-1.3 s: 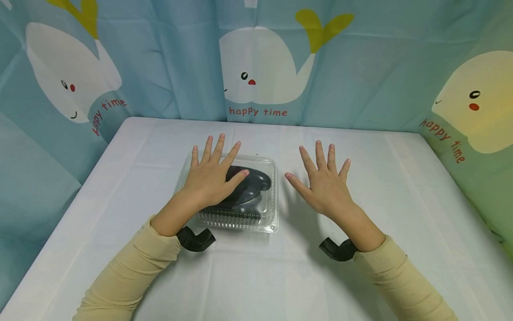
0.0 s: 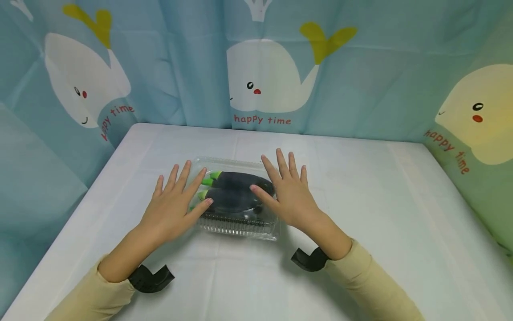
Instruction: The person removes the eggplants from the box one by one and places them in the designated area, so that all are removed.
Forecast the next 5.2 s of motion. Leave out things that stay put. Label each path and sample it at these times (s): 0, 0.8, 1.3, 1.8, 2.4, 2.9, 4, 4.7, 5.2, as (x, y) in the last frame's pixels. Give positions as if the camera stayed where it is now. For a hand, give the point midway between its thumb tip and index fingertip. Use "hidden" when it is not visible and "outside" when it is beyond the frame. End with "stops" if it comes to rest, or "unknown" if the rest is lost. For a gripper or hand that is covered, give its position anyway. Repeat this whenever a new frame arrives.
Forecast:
left hand: (218, 185) (206, 193) (186, 203) (185, 209) (182, 215) (184, 219) (183, 222) (184, 222) (179, 222)
right hand: (266, 173) (221, 194) (204, 208) (196, 210) (195, 211) (193, 210) (191, 207) stops

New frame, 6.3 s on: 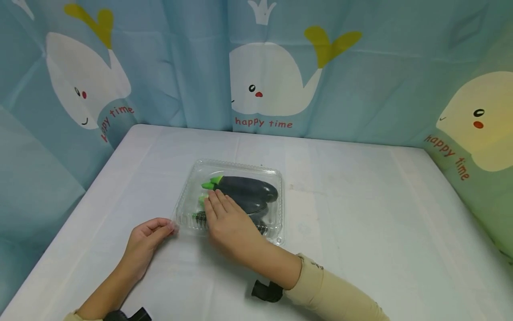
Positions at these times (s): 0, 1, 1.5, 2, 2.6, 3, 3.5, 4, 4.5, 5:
left hand: (185, 227) (185, 226) (187, 227) (210, 234) (239, 238) (252, 240) (263, 241) stops
right hand: (219, 209) (254, 224) (263, 226) (264, 226) (263, 228) (263, 227) (262, 227) (264, 227) (268, 226) (271, 221)

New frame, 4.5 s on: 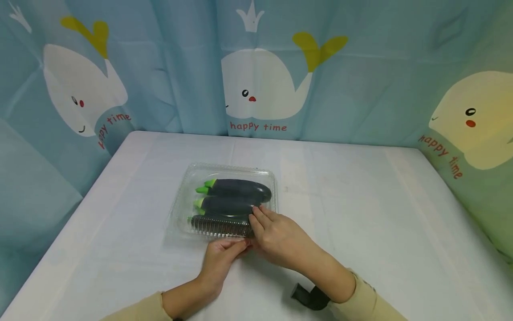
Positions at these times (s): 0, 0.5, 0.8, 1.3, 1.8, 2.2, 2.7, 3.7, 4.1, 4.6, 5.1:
clear plastic clamshell box lid: (225, 201) (224, 193) (223, 188) (222, 184) (221, 185) (221, 184) (221, 183) (223, 163) (229, 148) (231, 137) (235, 132)
left hand: (258, 242) (258, 241) (258, 242) (259, 241) (229, 238) (199, 231) (182, 226) (182, 215) stops
right hand: (261, 228) (263, 223) (266, 217) (264, 208) (263, 208) (262, 208) (264, 206) (265, 175) (272, 147) (281, 118) (287, 115)

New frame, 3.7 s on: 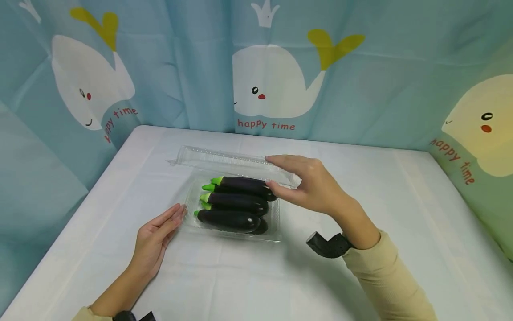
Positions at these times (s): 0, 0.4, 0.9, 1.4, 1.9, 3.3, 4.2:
clear plastic clamshell box lid: (233, 161) (239, 146) (240, 135) (243, 130) (247, 133) (243, 146) (242, 150)
right hand: (277, 175) (283, 146) (293, 117) (298, 114) (297, 125) (288, 143) (289, 149)

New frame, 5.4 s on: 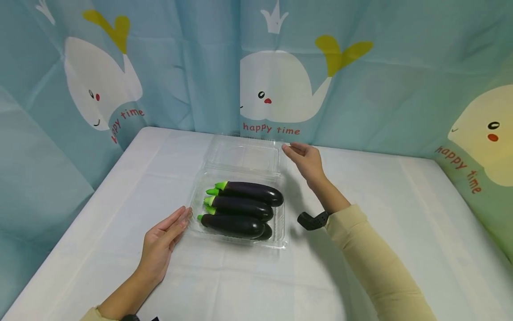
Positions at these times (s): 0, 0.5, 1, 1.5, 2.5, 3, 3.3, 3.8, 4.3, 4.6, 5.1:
dark purple eggplant with green stem: (250, 191) (250, 191) (250, 191) (249, 189) (275, 164) (291, 166) (299, 170) (305, 173) (305, 177) (309, 180) (305, 187)
right hand: (296, 145) (278, 164) (264, 184) (258, 189) (289, 163) (306, 164) (312, 167) (317, 170) (318, 173) (321, 175) (317, 182)

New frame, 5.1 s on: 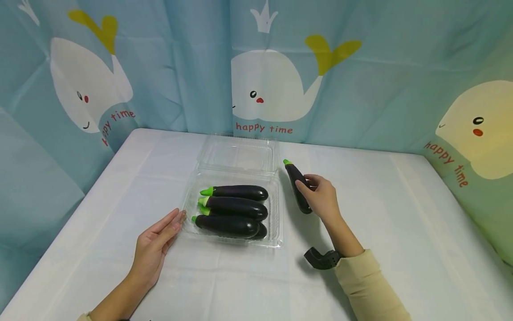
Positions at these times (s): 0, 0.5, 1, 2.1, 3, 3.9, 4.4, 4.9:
right hand: (310, 179) (308, 184) (304, 187) (316, 171) (286, 177) (254, 197) (246, 201) (243, 203)

